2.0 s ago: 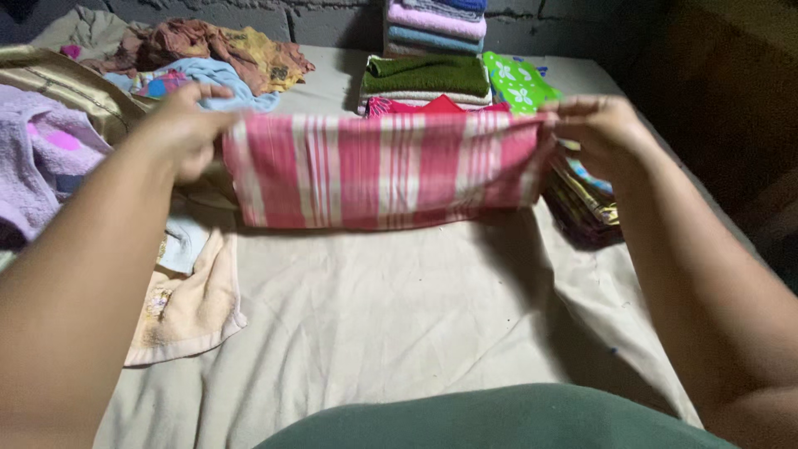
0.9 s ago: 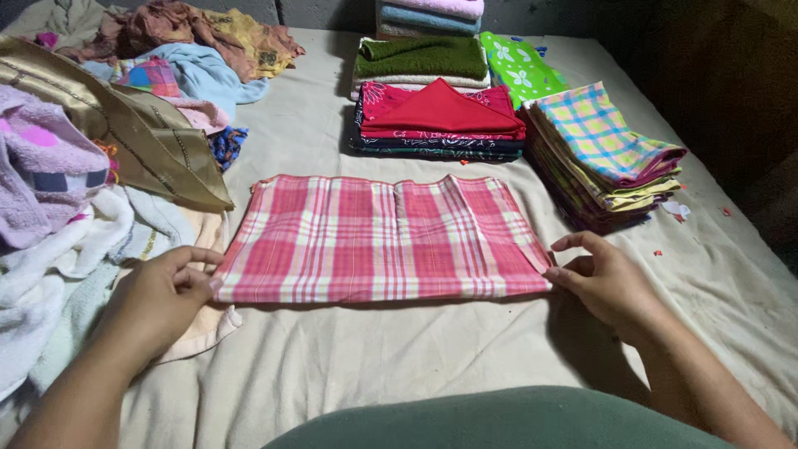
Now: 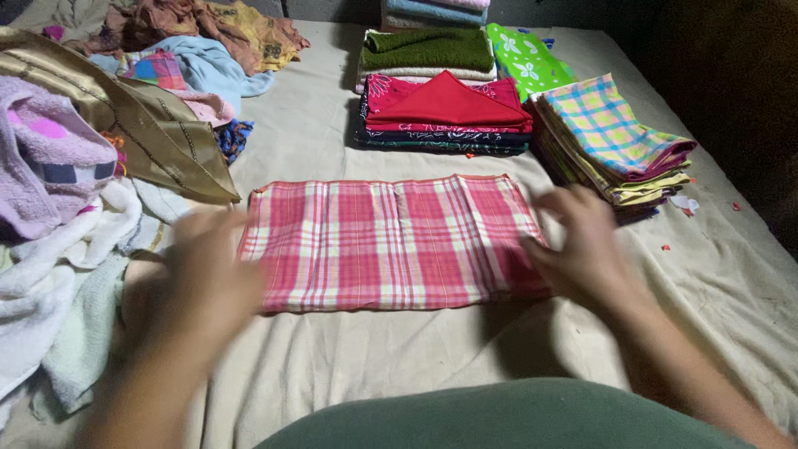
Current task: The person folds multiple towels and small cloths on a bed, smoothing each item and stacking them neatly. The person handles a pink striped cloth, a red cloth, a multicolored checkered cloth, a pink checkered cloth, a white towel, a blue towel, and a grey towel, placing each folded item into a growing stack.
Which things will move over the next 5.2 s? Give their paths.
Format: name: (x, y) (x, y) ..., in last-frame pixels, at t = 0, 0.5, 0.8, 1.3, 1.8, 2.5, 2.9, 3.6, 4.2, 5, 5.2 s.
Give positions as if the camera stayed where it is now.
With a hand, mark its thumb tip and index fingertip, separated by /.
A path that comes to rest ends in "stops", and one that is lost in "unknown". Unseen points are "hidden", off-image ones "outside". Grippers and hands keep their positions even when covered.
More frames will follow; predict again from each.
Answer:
left hand: (258, 262)/(253, 217) (316, 255)/(275, 226) (275, 272)/(236, 240) (368, 217)/(347, 185) (291, 207)/(250, 177) (290, 218)/(253, 192) (264, 185)/(253, 185) (328, 194)/(332, 207) (326, 272)/(276, 241) (423, 334)/(396, 279) (418, 334)/(391, 278)
right hand: (508, 238)/(521, 200) (445, 254)/(448, 212) (519, 236)/(534, 200) (388, 217)/(390, 183) (490, 192)/(506, 164) (506, 178)/(508, 181) (493, 170)/(504, 172) (440, 188)/(447, 164) (477, 244)/(491, 207) (535, 279)/(554, 274) (539, 270)/(552, 271)

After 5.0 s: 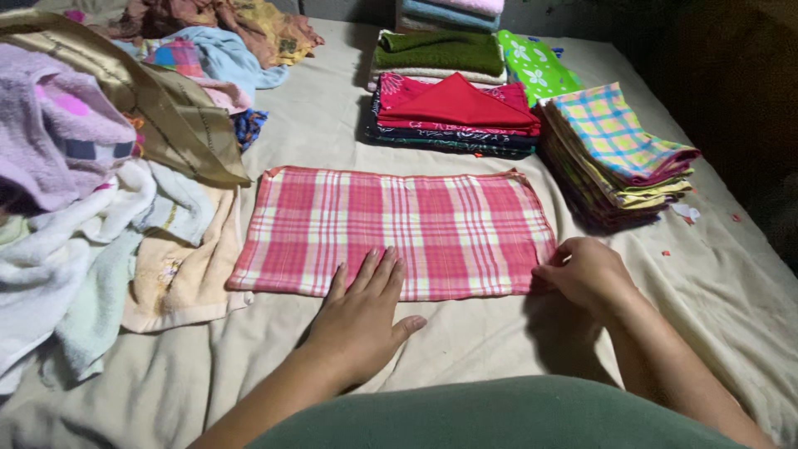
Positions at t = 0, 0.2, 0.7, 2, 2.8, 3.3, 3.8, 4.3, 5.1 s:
pink plaid cloth: (394, 233) (393, 233) (349, 228) (324, 227) (372, 204) (410, 203) (411, 252) (420, 283) (419, 277)
left hand: (424, 317)/(399, 263) (420, 316)/(395, 262) (275, 195)/(302, 204) (254, 197)/(256, 168) (347, 131)/(333, 110) (434, 294)/(422, 259) (359, 315)/(362, 302) (413, 305)/(345, 242) (412, 311)/(337, 241)
right hand: (535, 272)/(554, 268) (539, 263)/(551, 265) (402, 176)/(397, 179) (373, 178)/(376, 173) (442, 179)/(447, 181) (514, 217)/(494, 200) (489, 282)/(461, 257) (427, 180)/(413, 172) (339, 204)/(350, 165)

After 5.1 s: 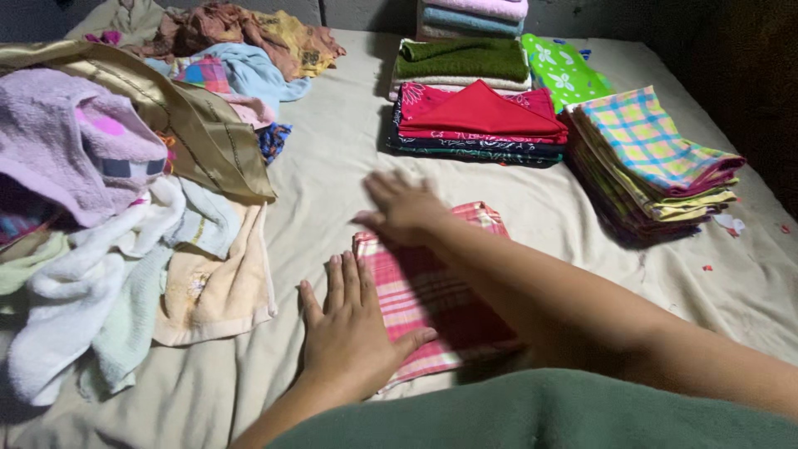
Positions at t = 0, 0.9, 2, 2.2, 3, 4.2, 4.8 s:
pink plaid cloth: (436, 293) (433, 292) (445, 291) (442, 290) (430, 271) (417, 249) (419, 257)
left hand: (429, 332)/(354, 258) (415, 328)/(343, 259) (457, 394)/(450, 332) (429, 395)/(426, 341) (379, 330)/(391, 324) (389, 254)/(378, 221) (402, 283)/(357, 241)
right hand: (356, 219)/(367, 179) (489, 209)/(531, 196) (525, 187)/(529, 185) (542, 173)/(541, 174) (502, 285)/(482, 272) (434, 240)/(423, 215) (441, 249)/(467, 206)

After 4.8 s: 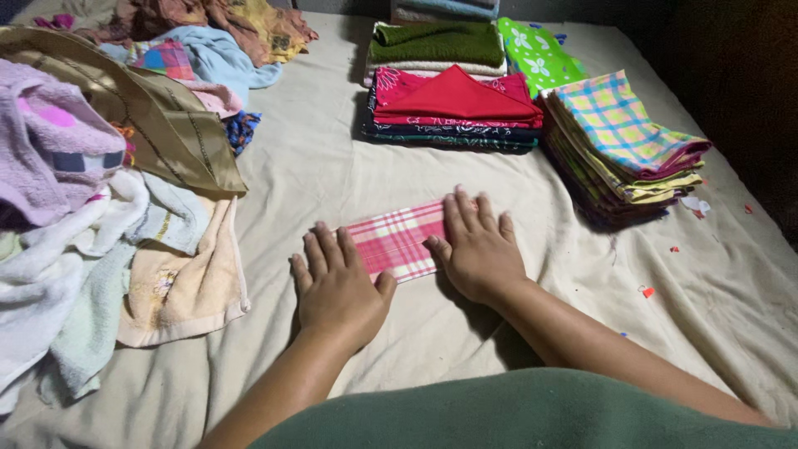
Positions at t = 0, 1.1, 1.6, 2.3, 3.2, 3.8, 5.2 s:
pink plaid cloth: (401, 243) (635, 88) (675, 96) (670, 107) (612, 104) (631, 117) (631, 117)
white towel with pale green tint: (112, 259) (112, 259) (112, 259) (112, 259) (112, 259) (75, 277) (484, 229)
left hand: (386, 270)/(339, 229) (545, 46)/(543, 17) (577, 69)/(578, 55) (629, 109)/(615, 76) (354, 180)/(347, 159) (151, 221)/(139, 217) (346, 238)/(344, 239)
right hand: (425, 236)/(451, 191) (667, 142)/(698, 130) (692, 161)/(752, 149) (638, 138)/(672, 121) (579, 129)/(620, 95) (353, 273)/(357, 229) (591, 160)/(588, 149)

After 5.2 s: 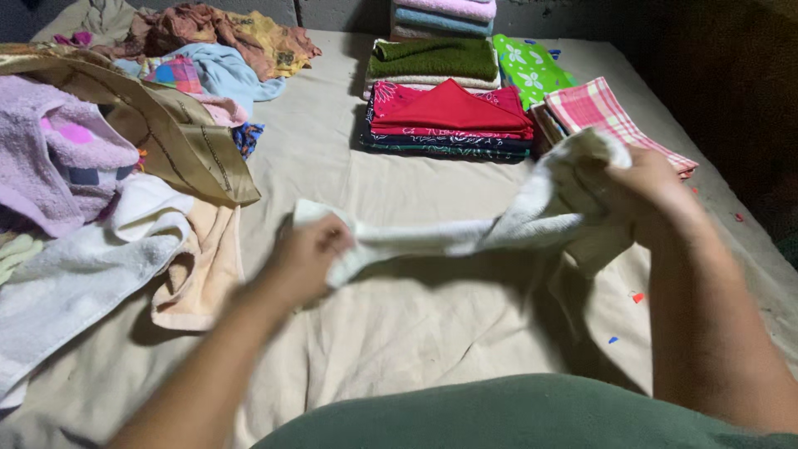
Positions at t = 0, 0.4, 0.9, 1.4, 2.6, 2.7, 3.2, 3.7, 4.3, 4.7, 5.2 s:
white towel with pale green tint: (480, 233) (425, 238) (431, 237) (431, 189) (390, 243) (389, 257) (392, 255) (387, 237) (397, 238) (397, 245) (394, 238)
left hand: (351, 243)/(350, 244) (255, 141)/(265, 140) (406, 271)/(446, 316) (329, 125)/(360, 135) (310, 323)/(307, 295) (310, 354)/(309, 325) (311, 213)/(298, 204) (309, 172)/(298, 170) (389, 217)/(374, 182) (376, 224)/(324, 192) (409, 300)/(384, 242)
right hand: (583, 168)/(581, 158) (573, 179)/(607, 150) (419, 197)/(418, 162) (450, 94)/(451, 100) (502, 298)/(489, 277) (504, 311)/(497, 294) (451, 206)/(461, 205) (449, 162)/(460, 154) (390, 214)/(386, 192) (421, 215)/(448, 181) (414, 314)/(418, 251)

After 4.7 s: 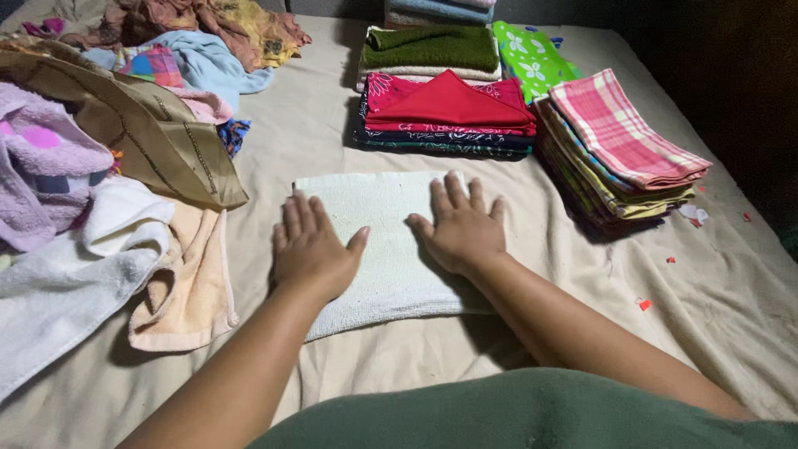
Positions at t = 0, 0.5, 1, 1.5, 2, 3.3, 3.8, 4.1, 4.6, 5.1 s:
white towel with pale green tint: (387, 252) (383, 246) (382, 243) (379, 217) (373, 218) (379, 226) (381, 222) (373, 231) stops
blue towel: hidden hidden hidden hidden hidden hidden outside outside (448, 19) (446, 120)
grey towel: hidden hidden hidden hidden hidden hidden outside outside outside (501, 73)
left hand: (363, 229)/(307, 195) (399, 314)/(372, 251) (282, 326)/(302, 302) (301, 208)/(292, 187) (299, 244)/(292, 204) (359, 235)/(304, 197) (353, 208)/(316, 158) (425, 32)/outside outside unknown
right hand: (412, 218)/(439, 181) (404, 328)/(409, 259) (484, 296)/(460, 291) (456, 204)/(477, 160) (459, 203)/(450, 188) (398, 225)/(431, 180) (408, 212)/(448, 169) (422, 196)/(453, 156) (444, 194)/(473, 159) (445, 203)/(476, 163)

